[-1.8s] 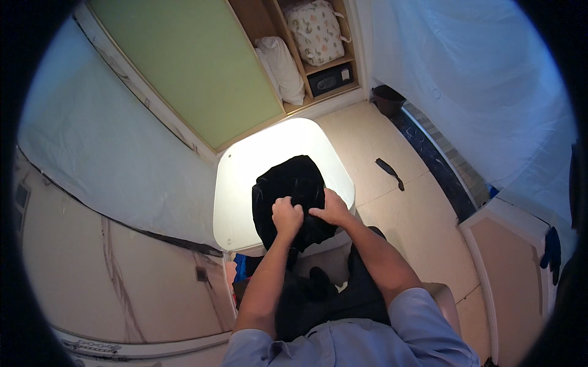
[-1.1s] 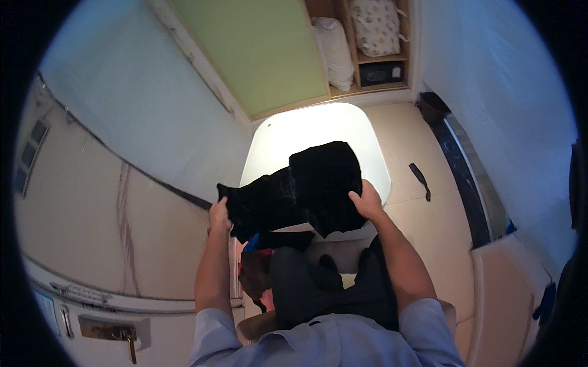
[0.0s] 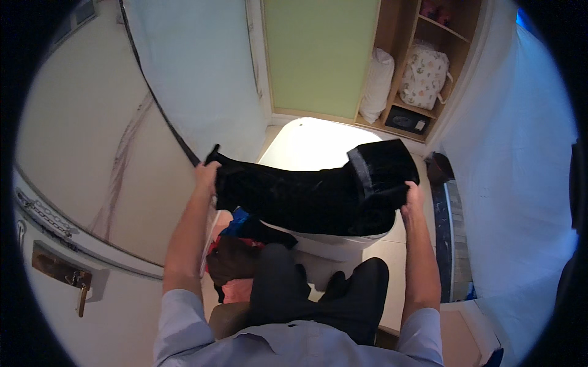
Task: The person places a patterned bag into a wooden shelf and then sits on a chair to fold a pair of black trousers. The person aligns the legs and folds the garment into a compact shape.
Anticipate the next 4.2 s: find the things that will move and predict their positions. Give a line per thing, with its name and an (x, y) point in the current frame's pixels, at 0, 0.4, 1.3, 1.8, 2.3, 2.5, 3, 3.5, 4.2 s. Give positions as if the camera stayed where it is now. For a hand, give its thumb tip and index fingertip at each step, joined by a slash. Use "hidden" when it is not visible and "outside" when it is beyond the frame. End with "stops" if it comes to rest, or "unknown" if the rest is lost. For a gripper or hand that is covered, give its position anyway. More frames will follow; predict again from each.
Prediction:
black velvet trousers: (317, 196) (326, 199) (306, 196) (363, 219) (369, 243) (360, 225) (353, 164) (351, 163) (374, 241)
left hand: (223, 165)/(220, 164) (233, 167)/(230, 166) (234, 173)/(232, 173) (216, 147)/(217, 147) (220, 150)/(222, 151) (218, 138)/(219, 141) (237, 131)/(233, 137) (248, 151)/(242, 149) (198, 178)/(200, 176)
right hand: (405, 182)/(403, 179) (410, 220)/(412, 221) (417, 211)/(416, 209) (489, 221)/(483, 219) (488, 232)/(484, 233) (482, 215)/(477, 216) (447, 176)/(445, 180) (426, 193)/(428, 196) (477, 189)/(474, 185)

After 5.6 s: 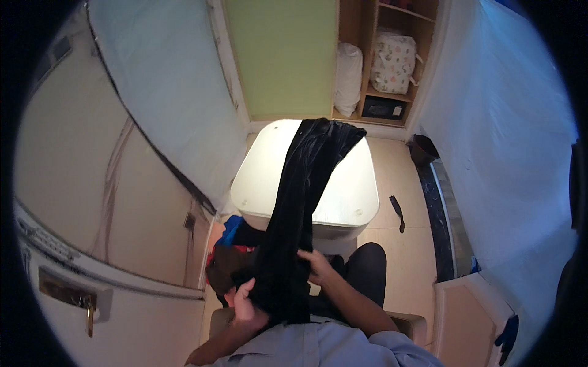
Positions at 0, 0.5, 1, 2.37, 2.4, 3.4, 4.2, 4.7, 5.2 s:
black velvet trousers: (294, 204) (298, 219) (293, 217) (291, 220) (291, 220) (293, 212) stops
left hand: (254, 279)/(267, 268) (262, 286)/(260, 279) (272, 287)/(270, 270) (258, 273)/(251, 264) (258, 273)/(252, 264) (257, 270)/(266, 264) (260, 265)/(257, 258) stops
right hand: (300, 246)/(291, 244) (310, 265)/(309, 259) (275, 286)/(275, 273) (342, 249)/(330, 242) (343, 249)/(331, 242) (277, 282)/(278, 270) (303, 253)/(297, 253) (320, 247)/(317, 243) (337, 240)/(333, 238)

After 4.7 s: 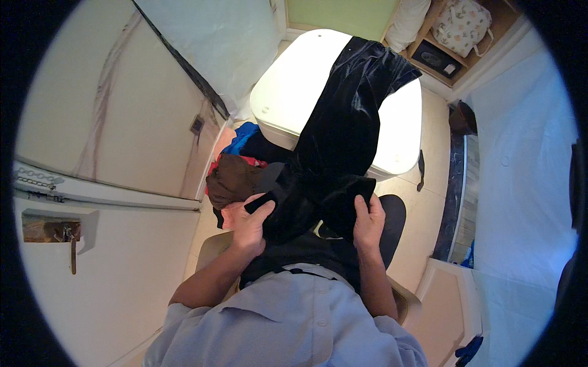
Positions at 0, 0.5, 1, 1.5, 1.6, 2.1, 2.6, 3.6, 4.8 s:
black velvet trousers: (337, 145) (341, 143) (344, 142) (345, 143) (346, 143) (343, 143) (340, 145) (337, 145) (351, 134)
left hand: (272, 204)/(272, 193) (278, 204)/(275, 195) (286, 212)/(287, 206) (295, 223)/(291, 204) (293, 220)/(291, 203) (291, 223)/(291, 208) (290, 223)/(289, 208) (289, 226)/(288, 205) (265, 206)/(268, 190)
right hand: (358, 197)/(355, 190) (383, 195)/(377, 190) (300, 222)/(302, 210) (303, 222)/(299, 212) (305, 222)/(301, 211) (320, 215)/(314, 206) (330, 215)/(325, 200) (297, 216)/(299, 205) (295, 228)/(299, 217)

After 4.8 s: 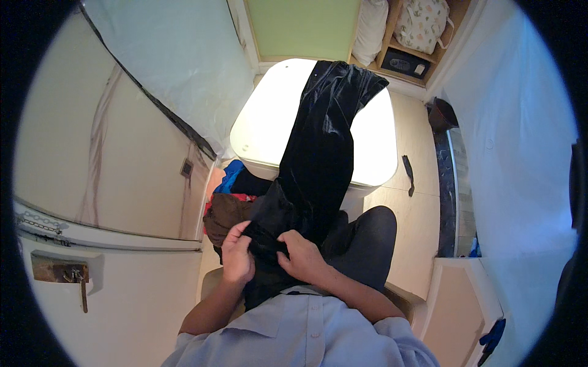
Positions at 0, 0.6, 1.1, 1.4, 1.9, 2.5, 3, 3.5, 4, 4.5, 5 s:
black velvet trousers: (317, 161) (305, 169) (306, 169) (308, 167) (308, 167) (311, 168) (307, 169) (300, 176) (291, 181) stops
left hand: (250, 236)/(251, 221) (208, 217)/(214, 210) (221, 216)/(234, 208) (226, 216)/(243, 207) (227, 218)/(240, 208) (237, 223)/(254, 214) (224, 222)/(240, 215) (225, 243)/(223, 248) (216, 236)/(215, 232) (240, 248)/(238, 241) (294, 259)/(297, 247)
right hand: (279, 252)/(281, 241) (297, 252)/(302, 240) (299, 245)/(308, 245) (280, 256)/(286, 262) (282, 257)/(293, 252) (286, 250)/(295, 240) (320, 243)/(323, 233) (314, 259)/(314, 253) (309, 259)/(308, 256) (309, 254)/(309, 248) (310, 252)/(310, 246)

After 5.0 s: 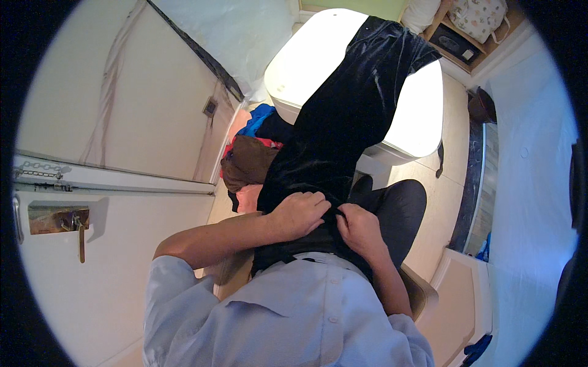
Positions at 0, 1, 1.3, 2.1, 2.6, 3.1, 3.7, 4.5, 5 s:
black velvet trousers: (338, 128) (340, 129) (340, 127) (344, 127) (342, 127) (353, 122) (359, 118) (366, 114) (353, 122)
left hand: (321, 222)/(327, 208) (324, 215)/(329, 204) (320, 214)/(326, 204) (325, 216)/(332, 202) (289, 186)/(292, 180) (284, 170)/(285, 167) (286, 170)/(300, 146) (271, 168)/(273, 162) (257, 187)/(257, 181)
right hand: (340, 217)/(341, 210) (339, 216)/(340, 208) (341, 213)/(345, 205) (342, 214)/(342, 204) (363, 206)/(365, 197) (380, 201)/(384, 194) (377, 202)/(384, 198) (364, 206)/(365, 203) (343, 218)/(347, 216)

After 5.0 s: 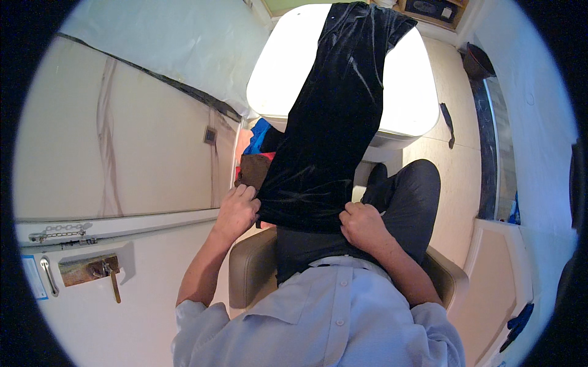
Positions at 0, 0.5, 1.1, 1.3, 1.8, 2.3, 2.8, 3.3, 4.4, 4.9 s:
black velvet trousers: (331, 127) (324, 131) (331, 128) (337, 126) (353, 108) (376, 96) (382, 95) (374, 98) (358, 107) (360, 108)
left hand: (255, 213)/(253, 208) (254, 222)/(252, 215) (237, 190)/(231, 181) (251, 184)/(243, 177) (267, 162)/(250, 159) (238, 140)/(234, 137) (241, 151)/(247, 140) (244, 161)/(254, 140) (236, 161)/(235, 153) (235, 161)/(232, 153)
right hand: (345, 225)/(348, 222) (339, 231)/(346, 228) (382, 197)/(383, 189) (398, 188)/(401, 181) (421, 158)/(418, 155) (408, 144)/(399, 133) (404, 159)/(397, 149) (387, 187)/(388, 181) (343, 218)/(348, 211) (362, 212)/(370, 208)

